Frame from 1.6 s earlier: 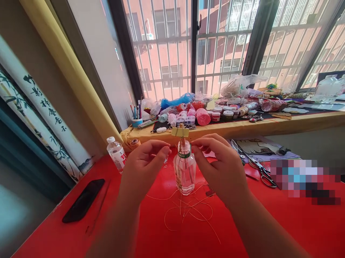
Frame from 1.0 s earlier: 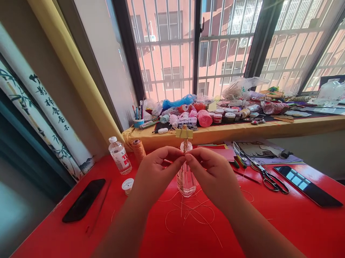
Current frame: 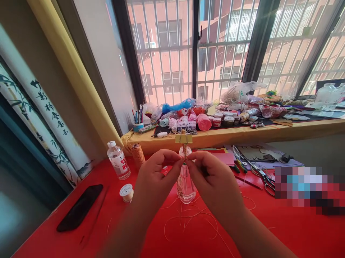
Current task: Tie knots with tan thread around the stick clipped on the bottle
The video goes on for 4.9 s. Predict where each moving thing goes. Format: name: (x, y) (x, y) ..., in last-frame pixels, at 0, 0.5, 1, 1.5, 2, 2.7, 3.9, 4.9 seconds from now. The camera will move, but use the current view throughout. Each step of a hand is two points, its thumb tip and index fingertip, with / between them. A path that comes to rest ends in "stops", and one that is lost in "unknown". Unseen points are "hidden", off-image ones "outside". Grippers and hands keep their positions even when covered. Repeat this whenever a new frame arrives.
tan thread: (185, 165) (187, 165) (188, 165) (190, 170) (194, 175) (192, 175) (192, 182) (190, 196)
left hand: (181, 159)/(179, 160) (185, 163)/(186, 163) (189, 164)/(187, 165) (193, 166)/(188, 166) (192, 170)/(191, 170) (190, 169)/(186, 171) (189, 181)/(183, 181) (188, 208)/(180, 198)
right hand: (189, 162)/(186, 162) (191, 167)/(187, 171) (190, 168)/(189, 173) (193, 169)/(192, 175) (197, 172)/(192, 177) (198, 172)/(195, 176) (197, 173)/(196, 176) (195, 175)/(200, 180)

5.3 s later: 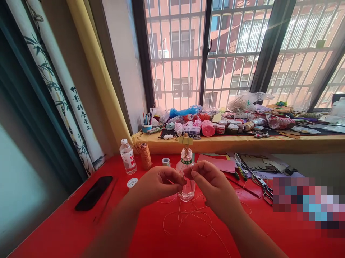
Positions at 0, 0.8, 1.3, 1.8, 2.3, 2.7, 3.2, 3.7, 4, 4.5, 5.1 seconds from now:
tan thread: (187, 181) (188, 173) (190, 176) (190, 175) (186, 173) stops
left hand: (184, 187)/(182, 188) (188, 170)/(183, 176) (191, 175)/(187, 171) (191, 173)/(188, 173) (185, 169)/(184, 171) (185, 172)/(186, 176) (186, 171)/(187, 174) (186, 170)/(186, 172) (187, 168)/(181, 168) (184, 167)/(181, 169) (181, 174)/(178, 172)
right hand: (191, 170)/(191, 175) (193, 169)/(191, 174) (192, 171)/(192, 176) (192, 172)/(193, 177) (188, 173)/(187, 177) (183, 173)/(187, 175) (181, 173)/(184, 173) (185, 171)/(187, 171) (189, 172)/(188, 171) stops

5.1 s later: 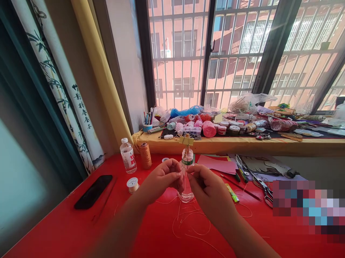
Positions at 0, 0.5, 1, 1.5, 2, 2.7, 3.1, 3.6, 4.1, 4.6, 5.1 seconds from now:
tan thread: (184, 174) (184, 172) (187, 171) (188, 168) (187, 175) (188, 170) (188, 169) (191, 171) (192, 171) (193, 174) (189, 172)
left hand: (182, 174)/(179, 173) (182, 162)/(179, 166) (189, 162)/(187, 165) (192, 165)/(190, 168) (187, 175)/(184, 175) (186, 168)/(183, 171) (186, 167)/(183, 172) (191, 169)/(189, 174) (193, 171)/(189, 176) (194, 176)/(189, 181) (188, 167)/(187, 171)
right hand: (190, 174)/(186, 176) (190, 176)/(186, 176) (189, 175)/(185, 175) (189, 162)/(186, 163) (186, 174)/(191, 175) (190, 166)/(192, 174) (191, 165)/(193, 173) (191, 166)/(192, 174) (198, 166)/(195, 163) (191, 164)/(185, 168) (183, 172)/(184, 182)

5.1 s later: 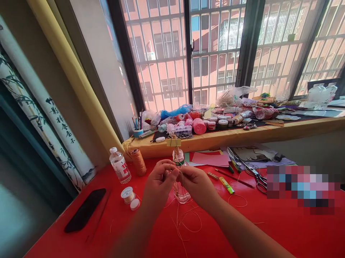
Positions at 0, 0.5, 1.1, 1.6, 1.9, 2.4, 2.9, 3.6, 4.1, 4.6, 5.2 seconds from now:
tan thread: (180, 173) (179, 172) (179, 174) (177, 176) (176, 177) (174, 180) (177, 176) (174, 185) (174, 184) (176, 183) (176, 179)
left hand: (177, 168)/(177, 172) (181, 171)/(178, 175) (178, 168)/(175, 174) stops
right hand: (173, 174)/(176, 184) (181, 168)/(181, 169) (187, 176)/(181, 183) (184, 183)/(176, 186) (182, 182)/(175, 186) (179, 190)/(170, 195) (253, 153)/(237, 160) (171, 205)/(176, 222) (173, 211)/(181, 221) (178, 213)/(183, 221) (176, 182)/(182, 197)

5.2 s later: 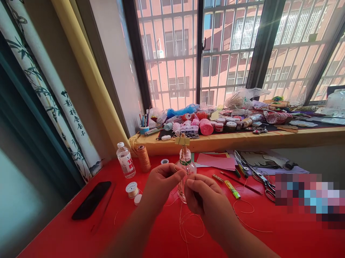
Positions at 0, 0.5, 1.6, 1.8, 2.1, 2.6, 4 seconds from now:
tan thread: (184, 178) (188, 172) stops
right hand: (185, 181)/(191, 196) (194, 166)/(189, 160) (191, 170)/(187, 175) (193, 161)/(189, 172) (194, 153)/(195, 160) (222, 113)/(224, 116) (241, 78)/(241, 81)

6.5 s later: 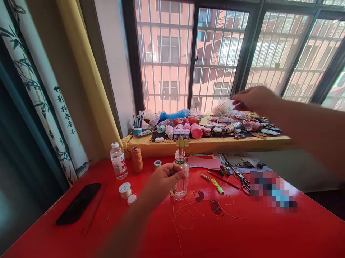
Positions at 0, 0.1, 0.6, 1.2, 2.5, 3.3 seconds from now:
right hand: (249, 91)/(232, 100) (240, 105)/(226, 109) (189, 190)/(184, 184) (190, 183)/(183, 185) (184, 185)/(188, 200) (187, 188)/(192, 202)

